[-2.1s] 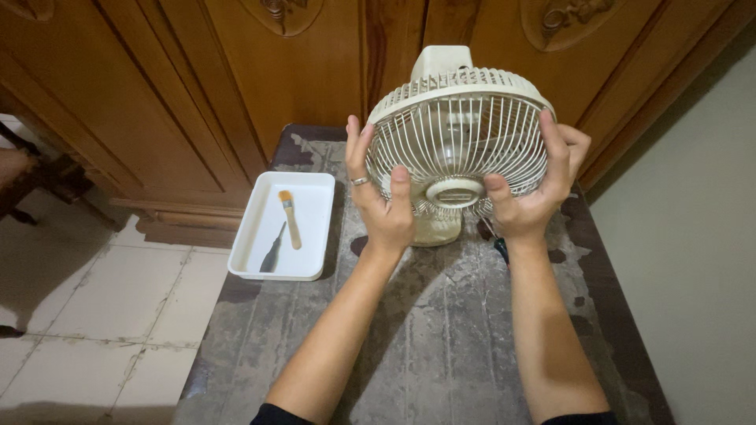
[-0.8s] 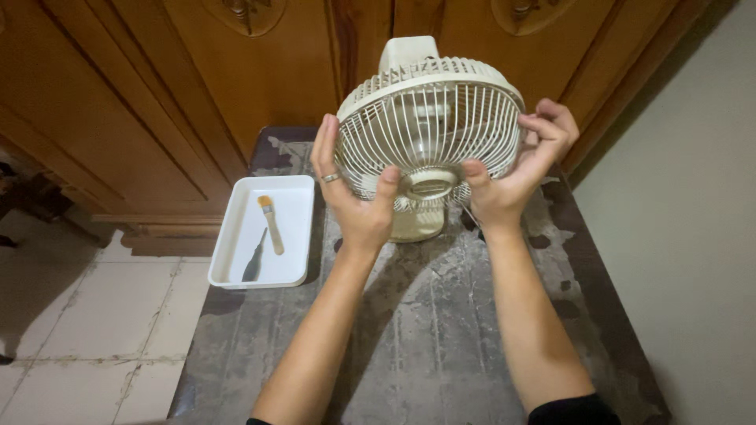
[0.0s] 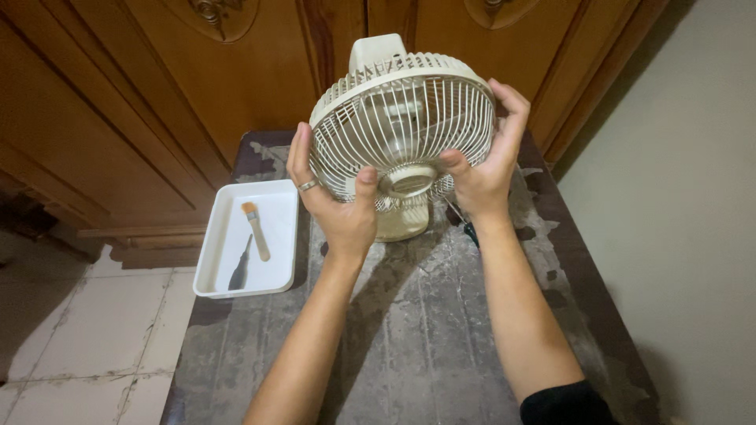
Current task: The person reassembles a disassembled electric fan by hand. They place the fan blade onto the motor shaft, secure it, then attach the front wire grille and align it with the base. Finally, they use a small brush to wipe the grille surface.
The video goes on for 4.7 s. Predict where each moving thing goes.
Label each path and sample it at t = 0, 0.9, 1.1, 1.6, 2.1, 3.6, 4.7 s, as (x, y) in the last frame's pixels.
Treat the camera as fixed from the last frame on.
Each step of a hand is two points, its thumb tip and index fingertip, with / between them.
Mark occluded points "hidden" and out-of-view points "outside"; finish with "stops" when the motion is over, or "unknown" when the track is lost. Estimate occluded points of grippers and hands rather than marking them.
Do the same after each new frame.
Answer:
cream desk fan with wire grille: (402, 138) (401, 140) (402, 142) (401, 151) (408, 147) (396, 117) (398, 118)
left hand: (373, 166)/(303, 129) (368, 168)/(299, 129) (369, 169)/(297, 125) (358, 159)/(289, 120) (368, 178)/(292, 113) (369, 125)/(284, 90) (448, 178)/(353, 149)
right hand: (449, 160)/(494, 89) (450, 161)/(495, 97) (452, 162)/(497, 100) (452, 155)/(503, 97) (464, 137)/(515, 84) (463, 136)/(481, 75) (460, 140)/(482, 83)

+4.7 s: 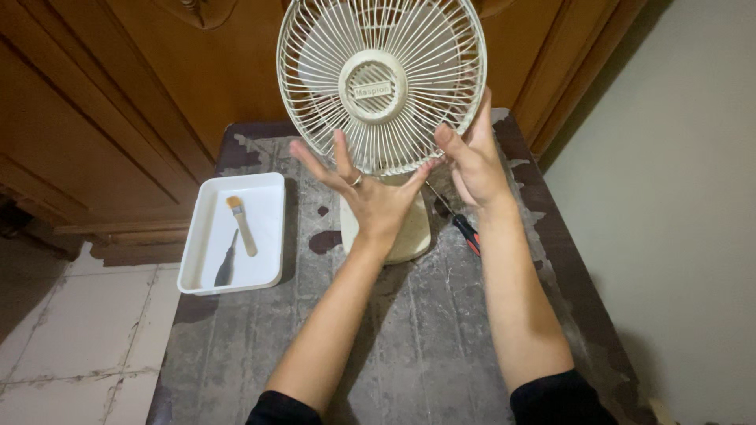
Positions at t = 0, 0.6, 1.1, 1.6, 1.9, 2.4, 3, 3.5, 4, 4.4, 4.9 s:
left hand: (432, 167)/(335, 136) (431, 162)/(307, 148) (424, 161)/(303, 142) (421, 160)/(303, 144) (422, 161)/(306, 143) (407, 167)/(309, 146) (382, 156)/(315, 134) (310, 150)/(307, 129) (313, 144)/(316, 121) (317, 146)/(322, 129) (308, 151)/(292, 112)
right hand: (442, 128)/(464, 72) (440, 132)/(465, 73) (437, 140)/(460, 78) (433, 137)/(458, 82) (436, 137)/(460, 83) (450, 134)/(463, 78) (461, 118)/(480, 73) (358, 175)/(418, 80) (346, 178)/(454, 142) (338, 170)/(449, 150) (336, 170)/(447, 148)

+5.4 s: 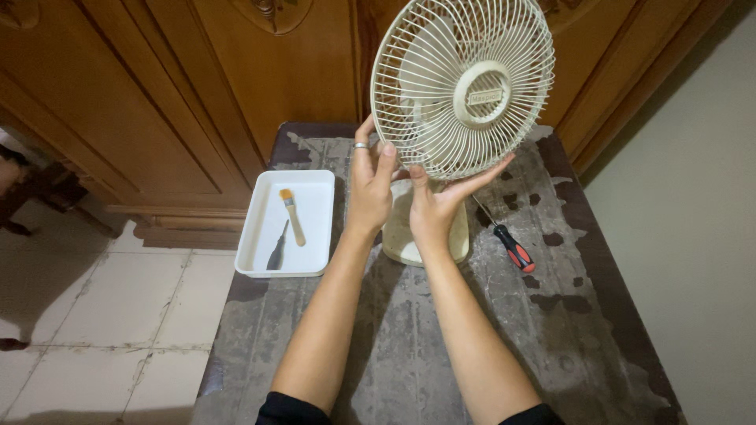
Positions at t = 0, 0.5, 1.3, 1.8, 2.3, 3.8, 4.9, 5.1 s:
left hand: (390, 145)/(380, 114) (392, 143)/(380, 113) (398, 147)/(376, 107) (368, 145)/(374, 109) (403, 154)/(380, 113) (401, 155)/(377, 116) (377, 163)/(368, 135) (381, 165)/(373, 137)
right hand: (412, 169)/(511, 160) (415, 166)/(510, 158) (426, 173)/(507, 148) (428, 173)/(507, 146) (418, 171)/(508, 150) (419, 167)/(500, 143) (406, 187)/(496, 177) (440, 198)/(514, 179)

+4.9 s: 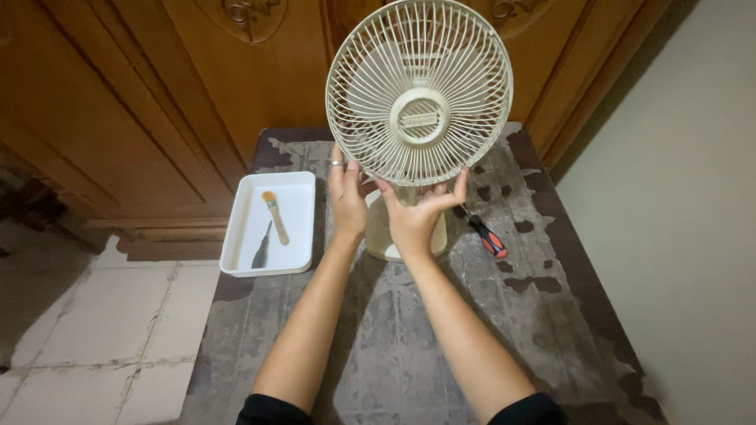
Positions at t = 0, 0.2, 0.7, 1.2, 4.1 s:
cream desk fan with wire grille: (418, 116) (421, 116) (423, 135) (430, 165) (392, 130)
left hand: (352, 162)/(343, 136) (355, 163)/(347, 137) (398, 191)/(349, 146) (391, 218)/(351, 174) (416, 126)/(407, 99)
right hand: (380, 183)/(464, 169) (411, 191)/(481, 170) (437, 187)/(485, 155) (432, 220)/(470, 182) unknown

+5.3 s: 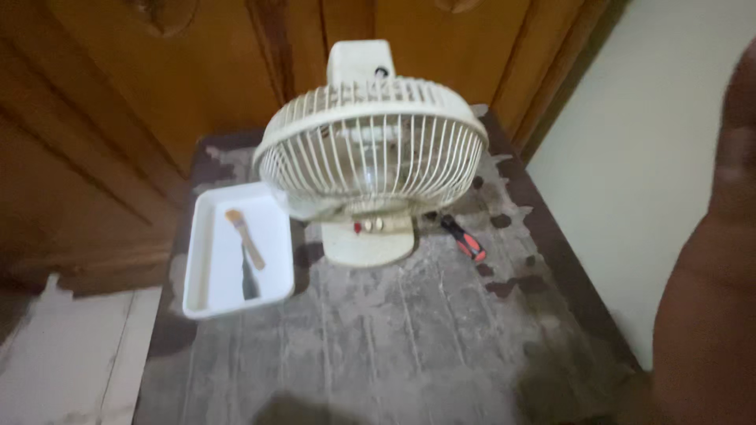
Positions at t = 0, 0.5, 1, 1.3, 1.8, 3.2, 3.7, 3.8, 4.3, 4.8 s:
red and black screwdriver: (452, 227) (452, 227) (452, 227) (452, 227) (452, 227) (452, 227) (449, 288) (451, 293) (441, 321) (429, 334)
left hand: (388, 175)/(380, 154) (380, 243)/(372, 216) outside outside (374, 344)/(349, 300) (385, 318)/(367, 283) (420, 357)/(420, 316) (421, 361)/(421, 320) (431, 381)/(424, 323) (407, 365)/(416, 327)

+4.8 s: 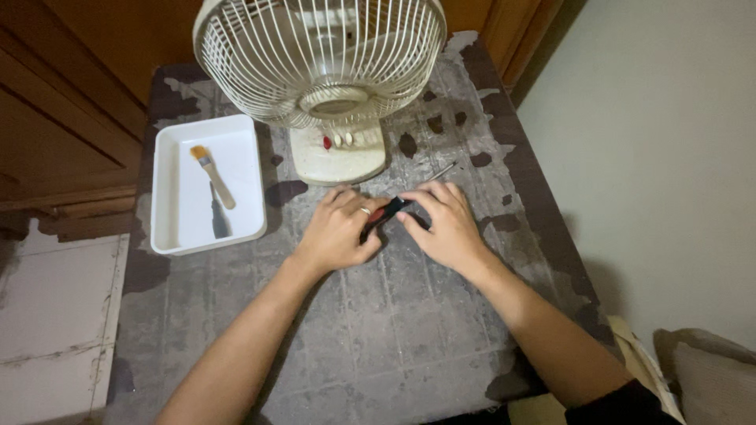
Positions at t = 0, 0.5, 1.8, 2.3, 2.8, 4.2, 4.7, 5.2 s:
red and black screwdriver: (396, 205) (379, 220) (177, 262) (115, 257) (110, 247) (148, 229) (187, 232) (187, 232)
white plastic tray: (208, 184) (208, 184) (208, 184) (208, 184) (200, 186) (210, 188) (208, 195) (248, 215)
small wooden-handled brush: (214, 176) (214, 176) (214, 176) (214, 176) (214, 176) (192, 209) (190, 216) (190, 216)
left hand: (373, 235)/(384, 200) (371, 239)/(374, 214) (202, 274)/(193, 259) (151, 260)/(129, 249) (154, 256)/(137, 249) (140, 252)/(134, 237) (171, 254)/(174, 248) (183, 258)/(173, 245)
right hand: (400, 218)/(402, 197) (407, 219)/(407, 199) (262, 203)/(259, 183) (185, 258)/(171, 226) (187, 259)/(184, 234) (205, 258)/(208, 238) (252, 241)/(242, 230) (290, 237)/(299, 236)

